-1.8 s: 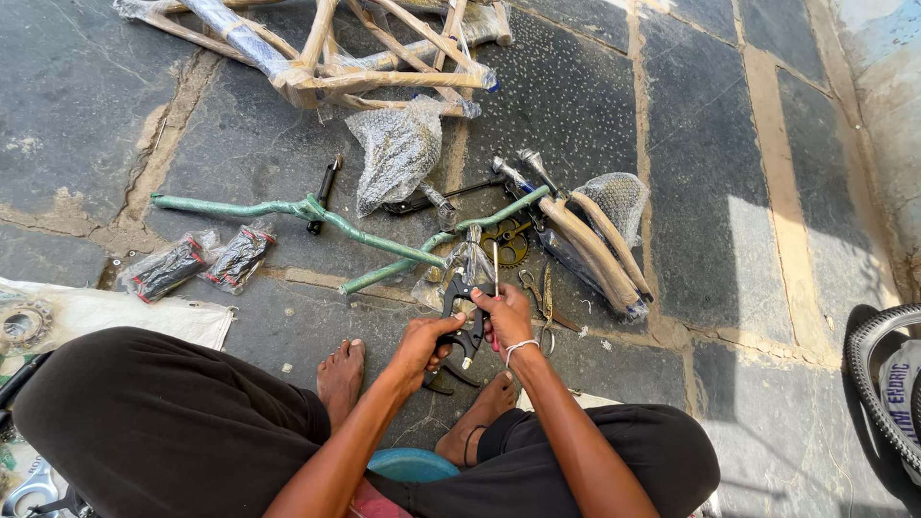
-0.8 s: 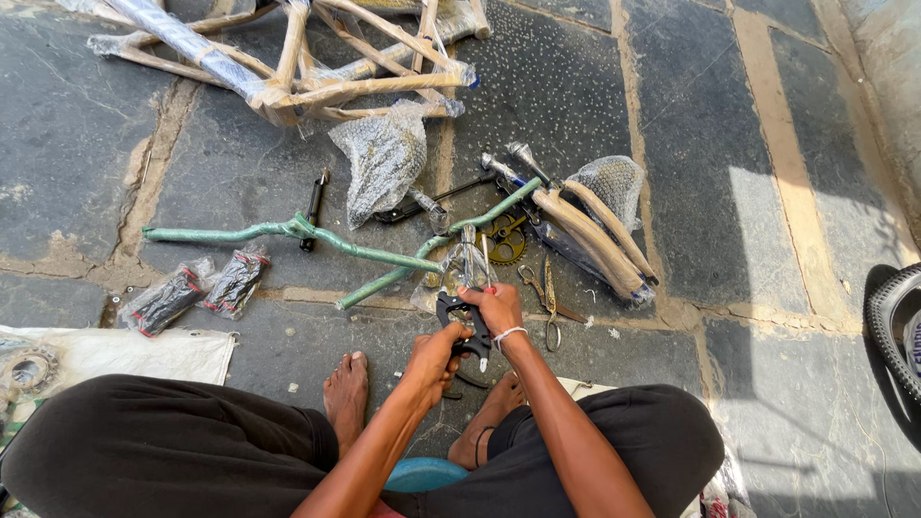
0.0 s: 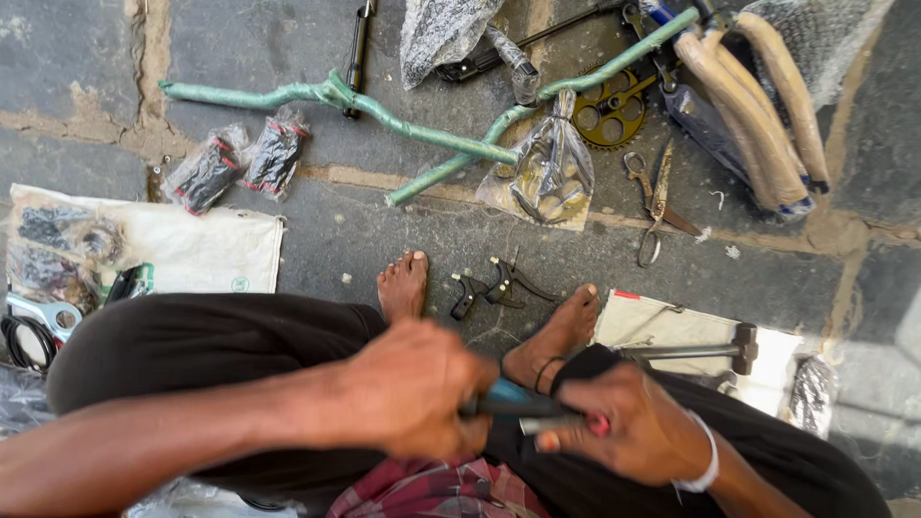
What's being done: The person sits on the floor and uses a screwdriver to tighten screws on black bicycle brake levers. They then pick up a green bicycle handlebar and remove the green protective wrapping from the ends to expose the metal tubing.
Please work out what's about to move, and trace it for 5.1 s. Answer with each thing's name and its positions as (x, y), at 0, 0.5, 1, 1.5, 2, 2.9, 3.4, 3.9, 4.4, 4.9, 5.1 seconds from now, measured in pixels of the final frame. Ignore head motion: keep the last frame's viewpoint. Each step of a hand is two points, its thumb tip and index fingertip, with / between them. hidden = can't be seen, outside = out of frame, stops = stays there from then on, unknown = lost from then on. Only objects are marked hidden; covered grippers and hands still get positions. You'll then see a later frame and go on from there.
red-handled screwdriver: (568, 423) (576, 333) (587, 264) (550, 298) (553, 317) (555, 289) (557, 313) (565, 298) (557, 308) (856, 296) (920, 320)
black brake lever: (486, 406) (486, 262) (546, 280) (475, 167) (494, 150) (480, 151) (491, 154) (481, 144) (471, 138) (413, 236) (417, 247)
black brake lever: (535, 407) (563, 341) (465, 195) stops
left hand: (472, 424)/(459, 401) (451, 192)/(460, 232) (525, 255)/(522, 281) (451, 192)/(454, 186) (460, 181)/(461, 182) (454, 183)/(455, 181) (462, 187)/(464, 180) (458, 178)/(462, 174) (452, 174)/(455, 168) (428, 263)/(428, 241) (476, 229)/(474, 205)
right hand: (548, 449)/(588, 427) (582, 350)/(609, 352) (559, 261)/(553, 272) (541, 322)/(556, 262) (549, 332)/(548, 290) (552, 315)/(561, 280) (576, 311)/(540, 308) (552, 314)/(561, 279) (577, 299)/(538, 305) (904, 294)/(834, 276) outside/(896, 289)

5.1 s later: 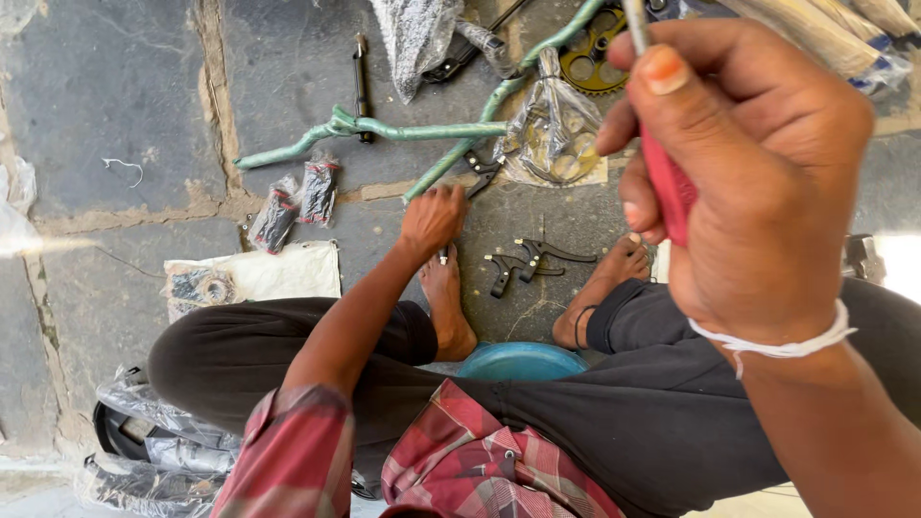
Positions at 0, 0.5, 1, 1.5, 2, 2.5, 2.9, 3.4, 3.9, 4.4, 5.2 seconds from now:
red-handled screwdriver: (646, 86) (630, 58) (457, 202) (426, 193) (423, 197) (445, 194) (433, 209) (424, 207) (450, 213) (434, 224) (487, 198)
black brake lever: (485, 173) (507, 173) (390, 103) (402, 110) (398, 112) (396, 105) (392, 116) (388, 119) (381, 116) (380, 125) (387, 141)
left hand: (471, 200)/(463, 179) (506, 181)/(509, 163) (314, 123)/(330, 111) (326, 135)/(344, 123) (319, 138)/(334, 128) (310, 129)/(330, 120) (315, 134)/(326, 134) (320, 139)/(329, 140) (315, 137)/(322, 140) (316, 148)/(323, 151) (360, 182)/(270, 137)
right hand: (657, 61)/(625, 67) (625, 86)/(604, 64) (458, 231)/(456, 183) (443, 228)/(431, 186) (443, 234)/(427, 192) (446, 223)/(449, 184) (439, 234)/(429, 186) (443, 240)/(426, 199) (446, 231)/(452, 213) (428, 247)/(434, 210) (485, 219)/(489, 185)

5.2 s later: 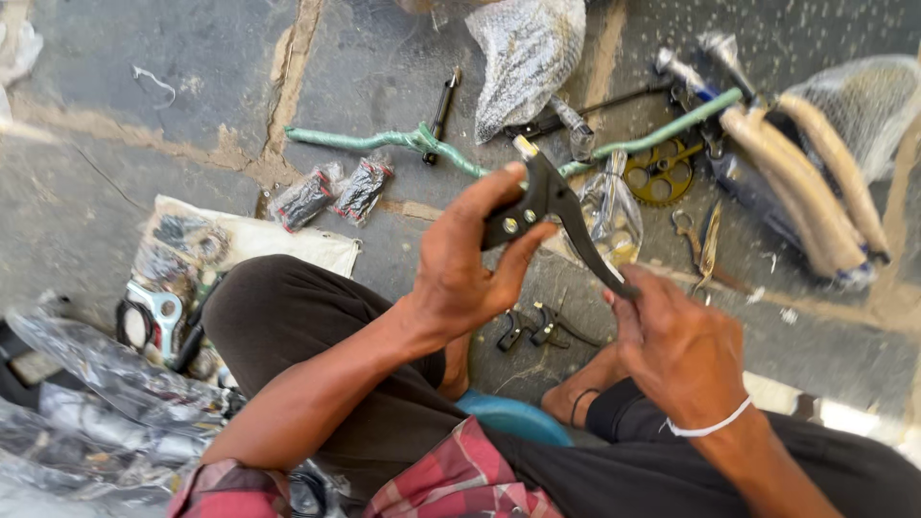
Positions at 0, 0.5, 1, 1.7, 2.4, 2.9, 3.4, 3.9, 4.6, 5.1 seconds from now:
red-handled screwdriver: (619, 278) (606, 304) (633, 317) (783, 281) outside outside outside outside outside outside
black brake lever: (544, 194) (576, 209) (575, 202) (500, 237) stops
black brake lever: (548, 322) (548, 322) (548, 322) (557, 325) (766, 281) (727, 246) (534, 244) stops
black brake lever: (517, 327) (517, 327) (517, 327) (517, 327) (517, 327) (517, 327) (526, 338) (669, 253) (738, 290) (737, 282)
left hand: (551, 231)/(513, 167) (562, 258)/(524, 198) (559, 241)/(537, 208) (565, 342)/(555, 317) (748, 356)/(722, 313) (693, 300)/(665, 282) (546, 341)/(526, 328) (657, 260)/(675, 281) (682, 290)/(751, 325) (681, 281)/(753, 320)
right hand: (612, 296)/(623, 267) (602, 318)/(613, 297) (631, 330)/(644, 317) (766, 269)/(786, 254) outside outside outside outside outside outside

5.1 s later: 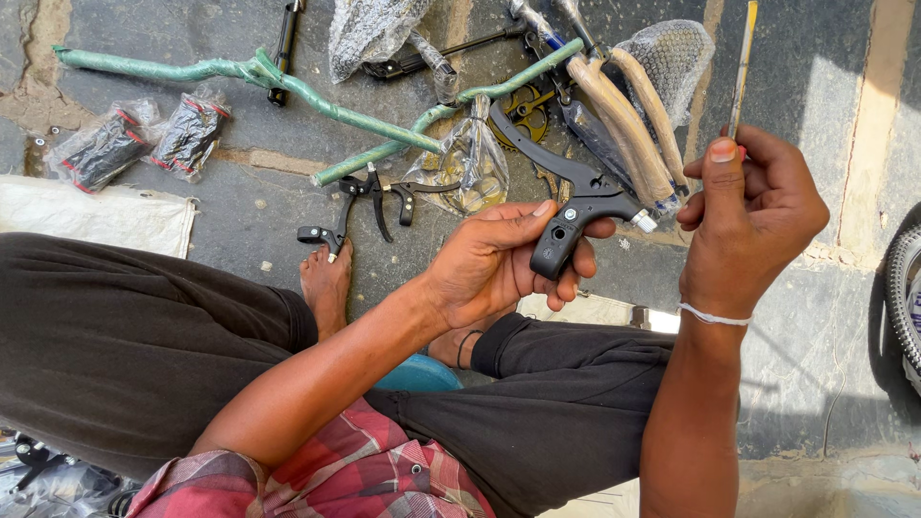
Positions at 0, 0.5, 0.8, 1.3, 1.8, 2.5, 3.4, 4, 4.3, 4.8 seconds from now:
red-handled screwdriver: (732, 137) (726, 139) (726, 138) (548, 188) (493, 256) stops
black brake lever: (587, 199) (592, 202) (588, 195) (413, 252) (405, 246) stops
green wrapped handlebar with black stem: (262, 69) (262, 69) (262, 69) (262, 69) (262, 69) (262, 69) outside outside outside (342, 90)
left hand: (542, 197)/(601, 227) (548, 199)/(601, 223) (544, 205)/(583, 219) (415, 212)/(387, 208) outside outside outside outside outside (297, 22)/(345, 65)
right hand: (720, 137)/(720, 133) (710, 137)/(713, 135) (710, 137)/(710, 136) (524, 205)/(535, 192) (478, 271)/(475, 255) (330, 138)/(353, 94) (471, 101)/(494, 137) (427, 282)/(443, 227) (415, 302)/(430, 241) (443, 234)/(470, 186)

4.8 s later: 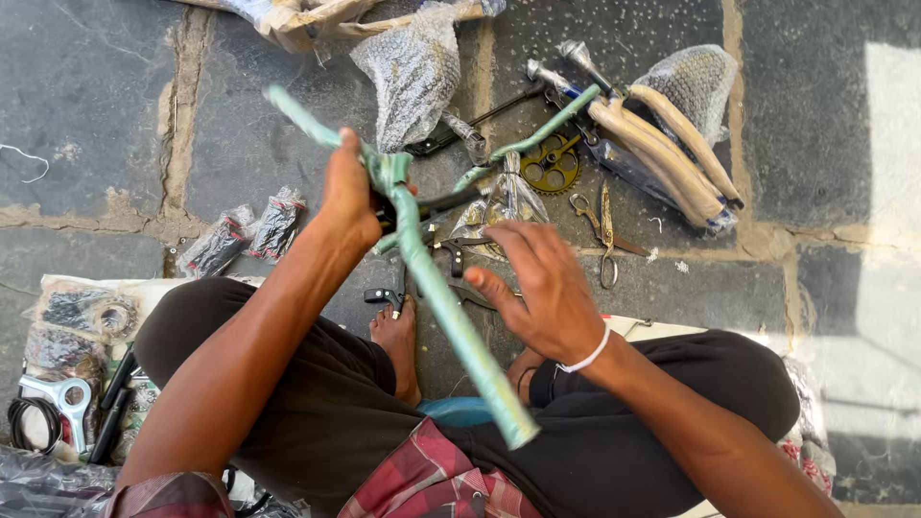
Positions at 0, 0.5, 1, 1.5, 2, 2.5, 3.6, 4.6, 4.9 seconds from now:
green wrapped handlebar with black stem: (389, 173) (415, 146) (422, 175) (330, 134) (358, 159) (356, 166) (349, 158) (256, 146) (254, 146)
left hand: (347, 132)/(387, 155) (394, 129)/(395, 147) (391, 150)/(429, 171) (283, 100)/(334, 129) (319, 136)/(356, 170) (312, 140)/(343, 171) (311, 135)/(339, 159) (208, 144)/(268, 119) (183, 141)/(243, 117)
right hand: (475, 281)/(494, 237) (583, 289)/(565, 240) (549, 260)/(594, 268) (630, 236)/(632, 188) (622, 233)/(653, 212) (636, 227)/(630, 220) (632, 244)/(610, 235) (629, 223)/(611, 221) (610, 269)/(589, 262)

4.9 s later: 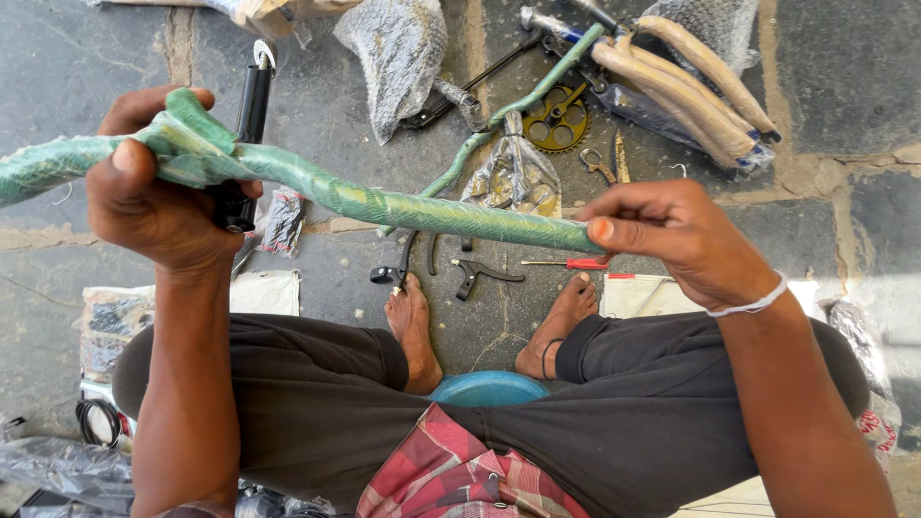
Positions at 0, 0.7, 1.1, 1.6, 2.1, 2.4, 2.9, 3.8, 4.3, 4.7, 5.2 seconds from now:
green wrapped handlebar with black stem: (190, 144) (284, 114) (192, 136) (243, 124) (247, 134) (251, 148) (253, 141) (261, 131) (285, 133) (285, 150) (288, 143)
left hand: (118, 147)/(185, 114) (247, 114)/(251, 82) (135, 141)/(201, 105) (183, 135)/(237, 108) (188, 134)/(250, 111) (194, 149)/(241, 115) (207, 138)/(258, 108) (206, 117)/(256, 126) (237, 115)/(291, 125) (237, 139)/(281, 149) (244, 134)/(290, 147)
right hand: (597, 230)/(579, 224) (529, 260)/(543, 252) (632, 204)/(634, 158) (619, 167)/(626, 159) (685, 135)/(689, 130) (610, 181)/(653, 112) (605, 177)/(626, 159) (614, 157)/(655, 123) (641, 138)/(657, 149) (616, 154)/(630, 159) (601, 125)/(648, 112)

